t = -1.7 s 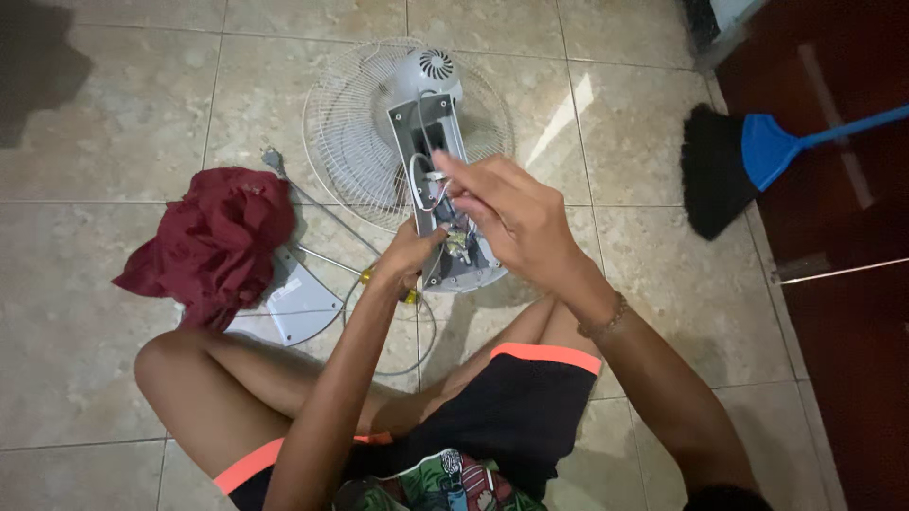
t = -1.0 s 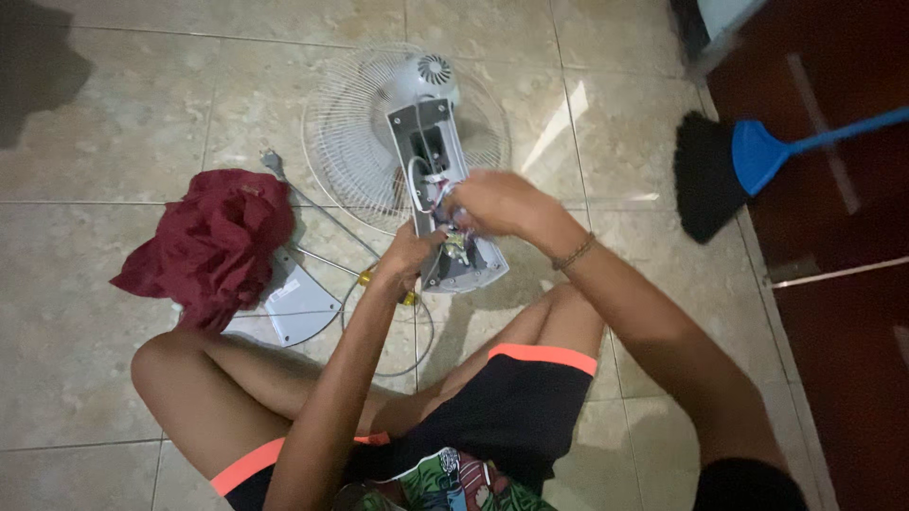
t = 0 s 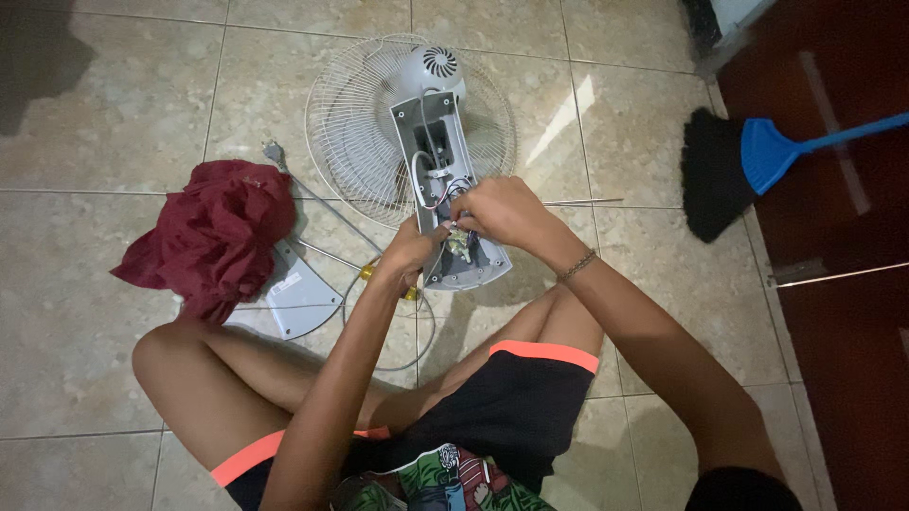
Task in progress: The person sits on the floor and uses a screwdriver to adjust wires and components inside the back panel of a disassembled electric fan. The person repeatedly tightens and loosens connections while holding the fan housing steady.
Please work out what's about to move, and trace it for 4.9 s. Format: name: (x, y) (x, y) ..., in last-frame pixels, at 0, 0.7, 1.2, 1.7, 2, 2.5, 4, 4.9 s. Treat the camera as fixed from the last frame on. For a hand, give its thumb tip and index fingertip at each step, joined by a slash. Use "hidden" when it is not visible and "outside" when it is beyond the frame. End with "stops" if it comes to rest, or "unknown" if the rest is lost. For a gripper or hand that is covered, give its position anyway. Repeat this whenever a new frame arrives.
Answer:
grey electric table fan: (425, 156) (424, 155) (425, 156) (424, 156) (423, 157) (423, 154) (431, 138) (436, 76)
red-handled screwdriver: (554, 203) (558, 192) (523, 205) (514, 208) (535, 203) (586, 251) (540, 300) (520, 276)
left hand: (451, 224)/(450, 216) (449, 227)/(446, 224) (451, 227)/(449, 224) (451, 226)/(450, 220) (452, 227)/(449, 220) (448, 230)/(450, 218) (284, 123)/(299, 134) outside
right hand: (462, 226)/(460, 218) (580, 126)/(565, 132) (568, 151)/(549, 159) (556, 157)/(538, 165) (584, 156)/(566, 164) (651, 185)/(629, 194) (502, 241)/(500, 198) (523, 225)/(506, 216)

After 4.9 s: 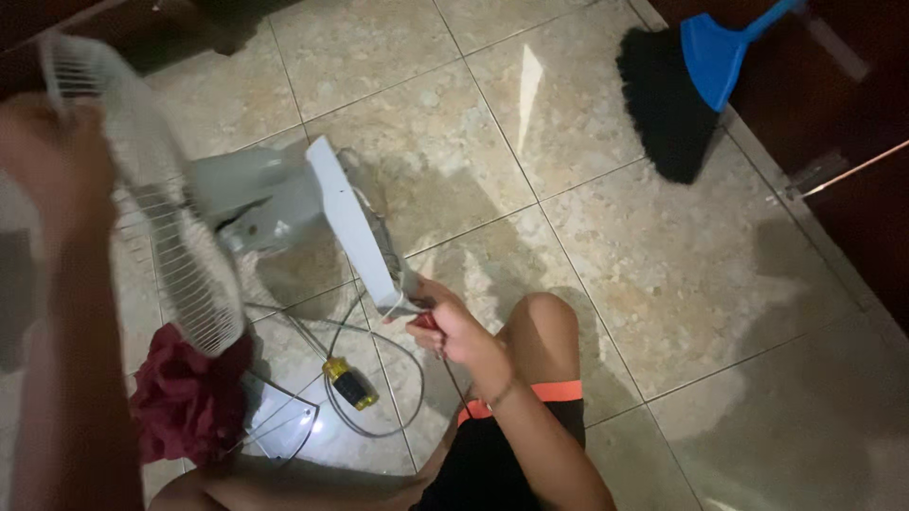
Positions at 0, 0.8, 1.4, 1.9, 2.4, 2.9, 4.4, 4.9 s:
grey electric table fan: (234, 213) (119, 223) (222, 200) (256, 235) (208, 277) (245, 285) (231, 312) (243, 304)
red-handled screwdriver: (439, 348) (384, 364) (421, 388) (460, 447) hidden hidden (285, 426) (191, 460)
left hand: (86, 117)/(81, 123) (49, 167)/(52, 178) (98, 197)/(102, 210) (95, 206)/(102, 221) (77, 324)/(90, 337) (153, 347)/(167, 343) (297, 369)/(318, 346) (325, 366)/(333, 336)
right hand: (419, 293)/(400, 289) (333, 302)/(332, 329) (392, 301)/(380, 274) (404, 330)/(394, 298) (299, 344)/(286, 298) (320, 347)/(319, 305) (314, 427)/(270, 408) (180, 452)/(166, 433)

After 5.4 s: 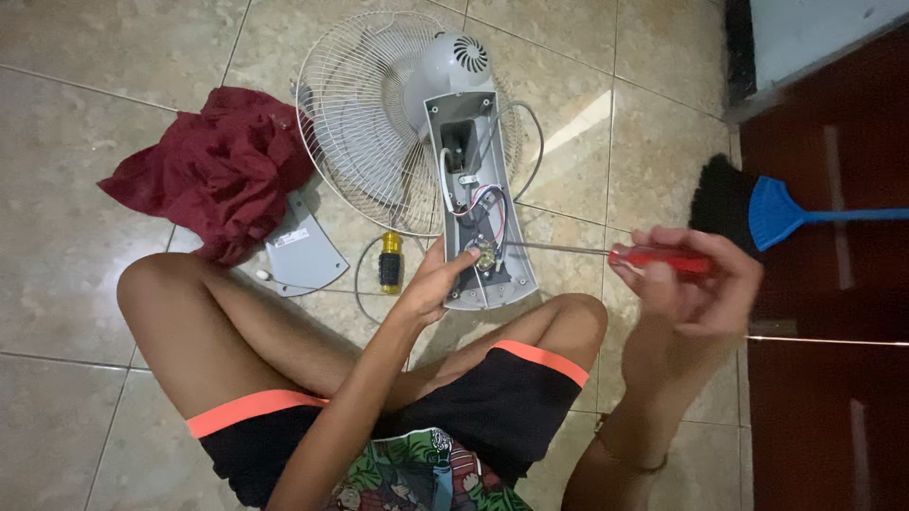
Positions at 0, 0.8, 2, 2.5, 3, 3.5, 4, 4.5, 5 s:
grey electric table fan: (440, 152) (447, 150) (449, 154) (450, 153) (447, 154) (452, 155) (452, 157) (454, 149) (469, 133)
red-handled screwdriver: (614, 254) (617, 263) (511, 260) (515, 258) (513, 257) (716, 271) (584, 276) (715, 217) (615, 189)
left hand: (478, 251)/(478, 232) (472, 262)/(478, 230) (484, 253)/(487, 241) (478, 248)/(482, 244) (489, 249)/(493, 246) (491, 255)/(492, 251) (487, 256)/(490, 251) (493, 245)/(496, 235) (503, 220)/(452, 132)
right hand: (660, 265)/(687, 243) (584, 252)/(585, 234) (484, 257)/(509, 243) (487, 256)/(513, 243) (483, 261)/(511, 240) (801, 245)/(780, 248) (497, 225)/(492, 199) (786, 175)/(761, 174) (648, 166)/(641, 165)

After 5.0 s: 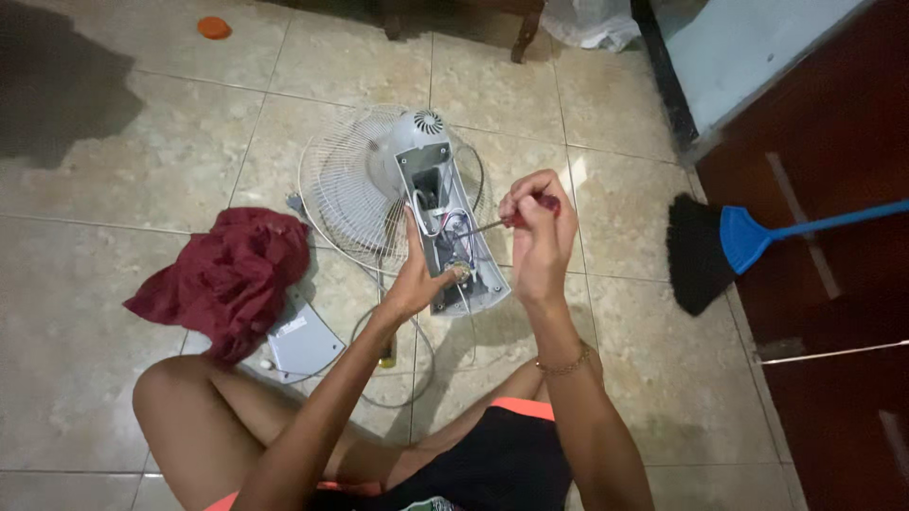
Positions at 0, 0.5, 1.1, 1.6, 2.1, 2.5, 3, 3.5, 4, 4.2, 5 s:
red-handled screwdriver: (508, 220) (506, 233) (511, 233) (514, 235) (515, 234) (500, 252) (490, 244) (480, 237) (478, 240) (477, 242) (456, 230)
right hand: (527, 198)/(523, 198) (525, 215)/(526, 220) (540, 217)/(539, 222) (544, 219)/(542, 223) (544, 217)/(542, 221) (494, 264)/(495, 254) (472, 253)/(450, 231) (472, 226)/(472, 207) (464, 240)/(465, 197) (462, 245)/(479, 227) (447, 234)/(463, 219)

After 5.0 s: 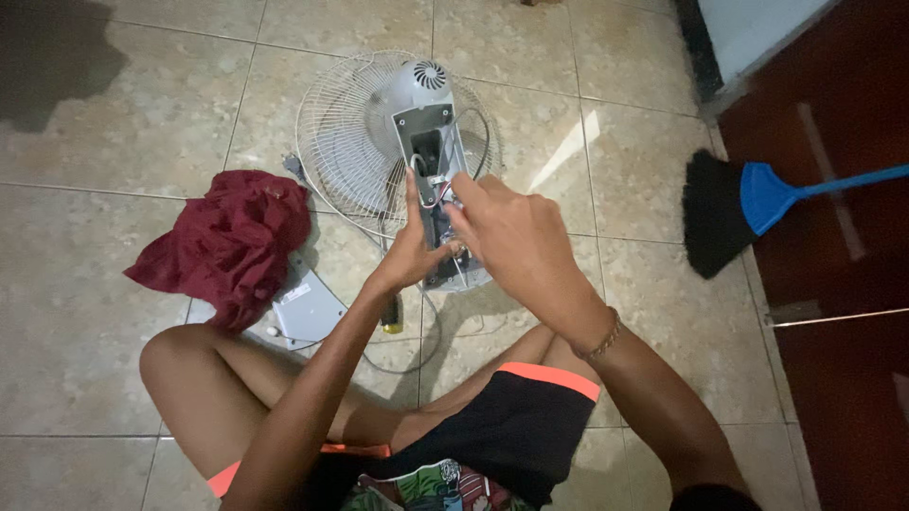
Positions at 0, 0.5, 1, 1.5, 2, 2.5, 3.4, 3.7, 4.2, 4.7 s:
red-handled screwdriver: (457, 206) (469, 216) (447, 220) (457, 211) (473, 209) (471, 208) (474, 209) (484, 198) (476, 201) (468, 204)
right hand: (447, 211)/(465, 193) (455, 220)/(473, 188) (431, 236)/(410, 186) (446, 220)/(447, 184) (458, 209)/(468, 186) (456, 214)/(453, 171) (463, 220)/(455, 186) (459, 200)/(476, 167) (454, 229)/(447, 191) (459, 218)/(453, 171)

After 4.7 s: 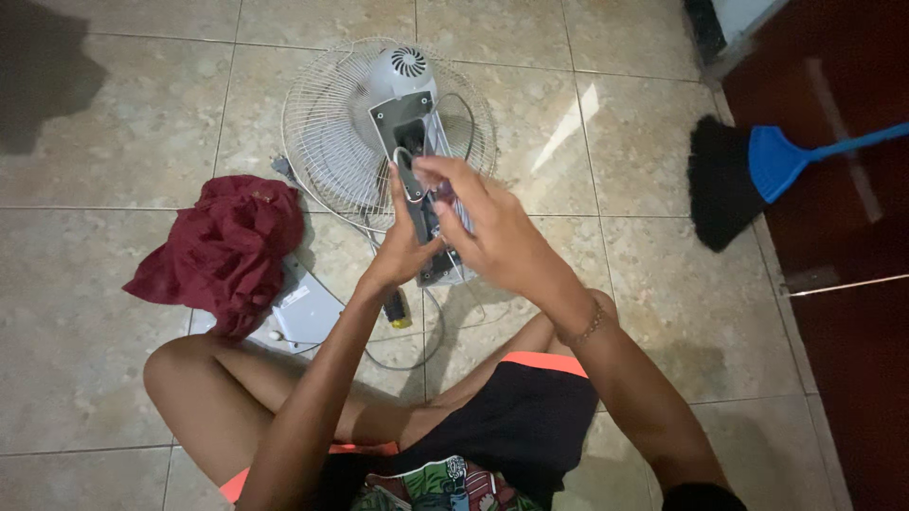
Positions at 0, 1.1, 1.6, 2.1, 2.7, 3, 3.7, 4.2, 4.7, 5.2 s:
red-handled screwdriver: (443, 193) (448, 184) (445, 181) (452, 193) (461, 207) (472, 203) (472, 197) (444, 209) (455, 197) (574, 219)
right hand: (435, 209)/(424, 160) (429, 195)/(436, 154) (426, 193)/(439, 152) (426, 210)/(398, 162) (445, 210)/(458, 174) (462, 216)/(472, 164) (477, 201)/(476, 153) (439, 212)/(429, 176) (442, 204)/(454, 175) (597, 219)/(630, 209)

